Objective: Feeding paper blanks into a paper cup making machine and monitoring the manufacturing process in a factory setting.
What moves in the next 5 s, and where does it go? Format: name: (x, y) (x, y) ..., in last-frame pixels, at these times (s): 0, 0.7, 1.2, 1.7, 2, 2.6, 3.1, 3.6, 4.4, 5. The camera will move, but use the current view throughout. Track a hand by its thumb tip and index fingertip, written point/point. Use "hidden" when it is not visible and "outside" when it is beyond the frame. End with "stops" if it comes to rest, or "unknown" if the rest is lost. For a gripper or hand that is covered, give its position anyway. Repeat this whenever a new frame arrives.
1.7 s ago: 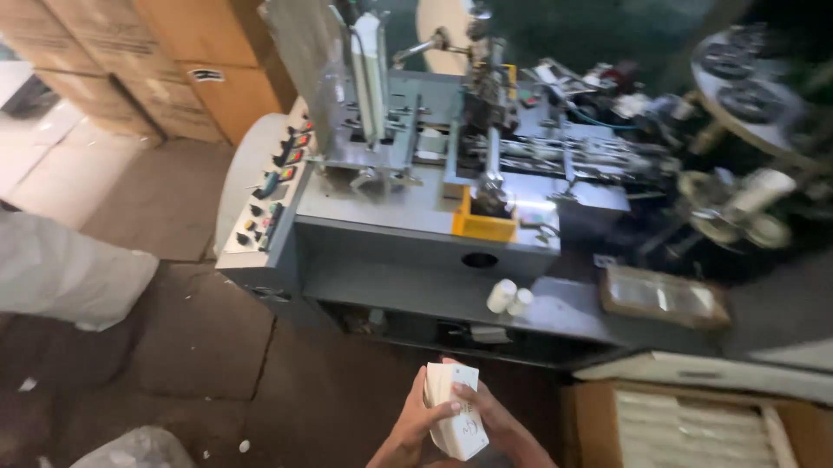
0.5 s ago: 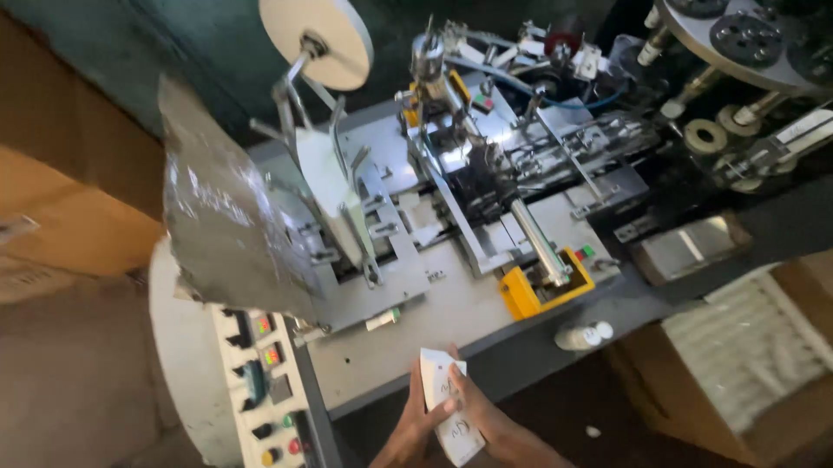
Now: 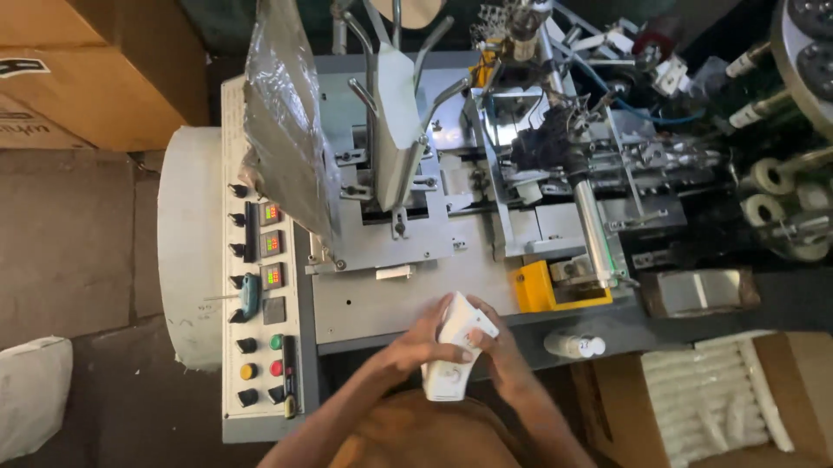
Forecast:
thick stack of printed paper cup blanks: (454, 347) (470, 292) (477, 287) (491, 285) (493, 277) (488, 285) stops
small bunch of printed paper cup blanks: hidden hidden hidden hidden hidden (427, 327) (403, 316) (403, 314) (399, 299) (397, 319)
left hand: (466, 361)/(460, 303) (451, 300)/(448, 280) (455, 282)/(453, 266) (469, 276)/(451, 258) (439, 323)/(438, 304) (436, 343)/(430, 301) (399, 338)/(366, 272) (392, 321)/(386, 297) (405, 303)/(402, 287) (377, 338)/(376, 291)
right hand: (488, 326)/(475, 300) (494, 298)/(490, 286) (504, 322)/(508, 301) (508, 319)/(515, 301) (518, 308)/(527, 302) (434, 369)/(427, 328) (416, 341)/(421, 319) (498, 307)/(506, 295) (427, 329)/(434, 319) (450, 323)/(455, 300)

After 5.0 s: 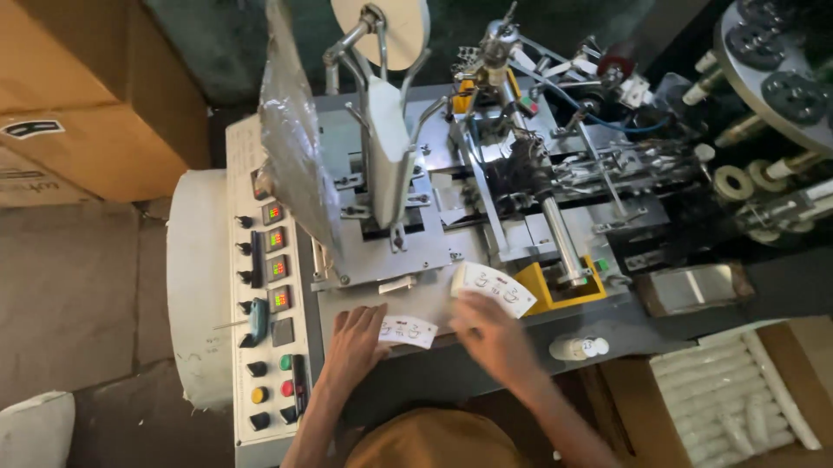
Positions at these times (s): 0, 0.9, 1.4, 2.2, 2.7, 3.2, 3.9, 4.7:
small bunch of printed paper cup blanks: (405, 331) (415, 312) (395, 330) (435, 317) (392, 326) (399, 333) (422, 322) (403, 340)
left hand: (388, 352)/(383, 306) (424, 316)/(419, 301) (375, 342)/(374, 312) (446, 335)/(440, 296) (391, 347)/(370, 292) (392, 356)/(382, 306) (429, 335)/(419, 297) unknown
right hand: (454, 326)/(457, 304) (441, 335)/(450, 331) (411, 355)/(412, 338) (448, 354)/(437, 319) (410, 345)/(413, 331) (489, 311)/(494, 298) (438, 356)/(432, 320) (420, 370)/(424, 336)

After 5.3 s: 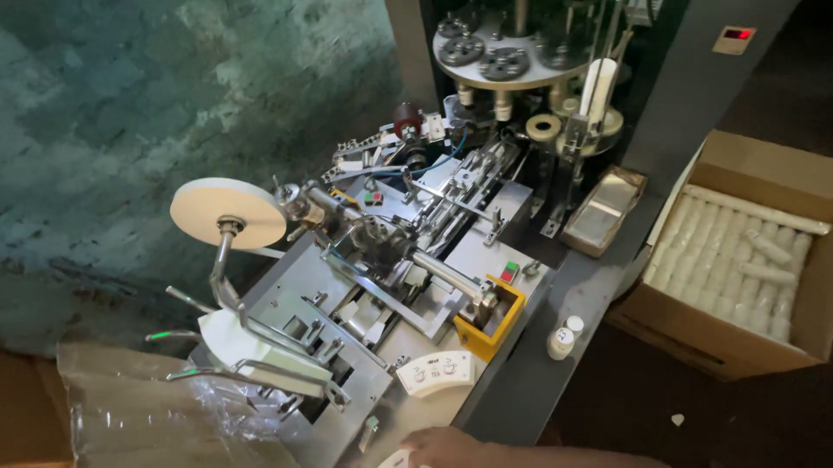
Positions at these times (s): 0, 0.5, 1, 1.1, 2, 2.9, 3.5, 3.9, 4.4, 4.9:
small bunch of printed paper cup blanks: (397, 460) (397, 458) (396, 454) (391, 461) outside outside outside outside outside outside
right hand: outside/(414, 464) (432, 392)/(430, 380) (424, 464)/(392, 433) outside/(381, 457) outside/(384, 458) outside outside (406, 416)/(398, 395) outside/(392, 452) outside

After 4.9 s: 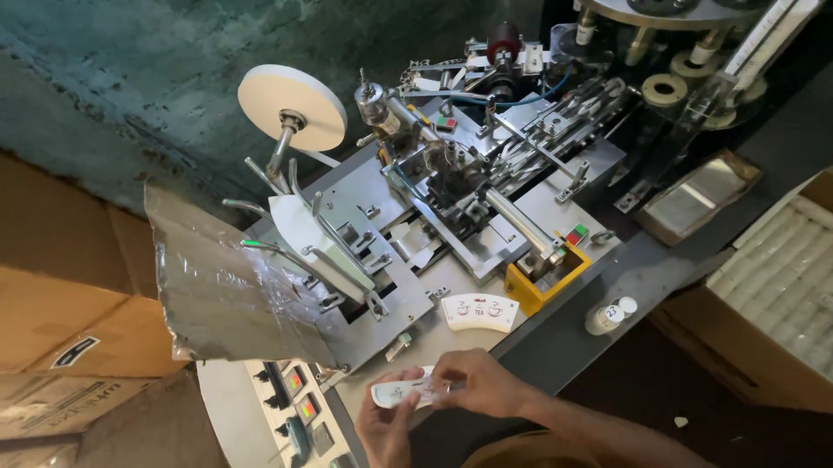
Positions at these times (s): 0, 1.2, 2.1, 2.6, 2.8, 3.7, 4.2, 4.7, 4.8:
small bunch of printed paper cup blanks: (410, 390) (402, 382) (411, 390) (407, 383) (392, 378) (394, 387) (402, 364) stops
left hand: (416, 397)/(397, 375) (395, 399)/(369, 373) (441, 389)/(408, 356) (423, 390)/(401, 360) (398, 382)/(381, 363) (398, 388)/(387, 377) (402, 383)/(370, 374) (392, 392)/(365, 383) (393, 391)/(369, 380)
right hand: (438, 412)/(431, 391) (427, 398)/(427, 374) (488, 354)/(478, 316) (440, 407)/(425, 381) (424, 396)/(431, 379) (425, 402)/(437, 386) (427, 381)/(425, 366) (493, 333)/(493, 319) (493, 326)/(495, 311)

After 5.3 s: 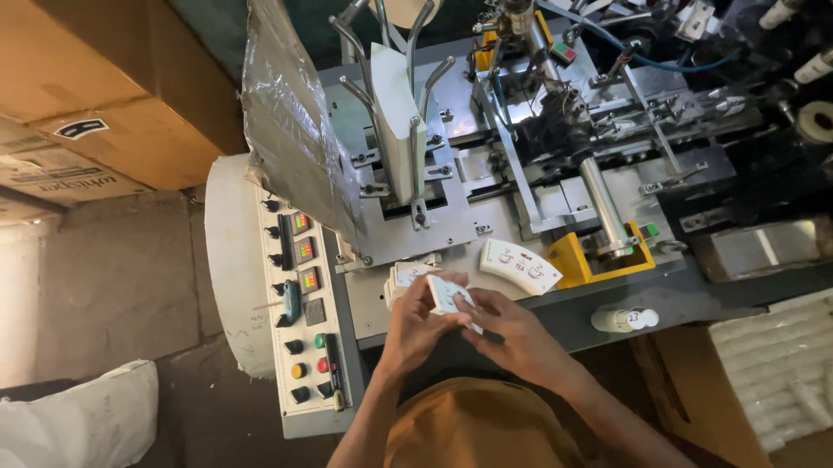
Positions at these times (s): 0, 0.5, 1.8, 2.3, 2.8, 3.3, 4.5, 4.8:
small bunch of printed paper cup blanks: (452, 300) (419, 279) (431, 289) (431, 289) (449, 320) (439, 276) (462, 322) (440, 297)
left hand: (468, 319)/(456, 278) (419, 293)/(407, 261) (412, 320)/(402, 294) (461, 323)/(456, 294) (462, 332)/(449, 290) (433, 306)/(401, 246) (470, 336)/(458, 294) (447, 307)/(445, 291)
right hand: (467, 342)/(452, 303) (452, 311)/(456, 277) (495, 297)/(501, 277) (538, 289)/(550, 269) (470, 357)/(452, 313) (455, 311)/(464, 290) (475, 359)/(462, 318) (468, 327)/(474, 315)

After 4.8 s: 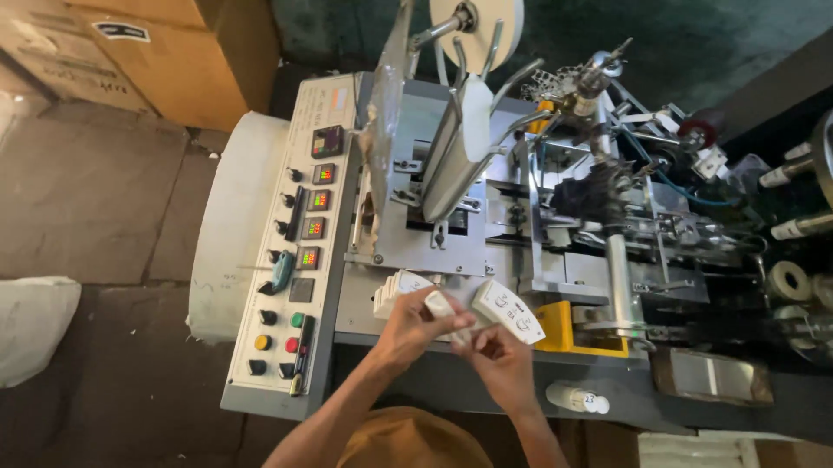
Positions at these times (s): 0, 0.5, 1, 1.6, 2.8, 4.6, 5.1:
small bunch of printed paper cup blanks: (448, 316) (430, 300) (430, 300) (429, 315) (429, 315) hidden hidden
left hand: (461, 326)/(460, 311) (409, 346)/(406, 328) (468, 374)/(467, 323) (425, 318)/(420, 298) (396, 303)/(404, 267) unknown
right hand: (462, 353)/(472, 345) (465, 331)/(478, 308) (518, 358)/(532, 331) (464, 354)/(473, 338) (495, 371)/(501, 323) (413, 319)/(417, 307) (449, 330)/(456, 311)

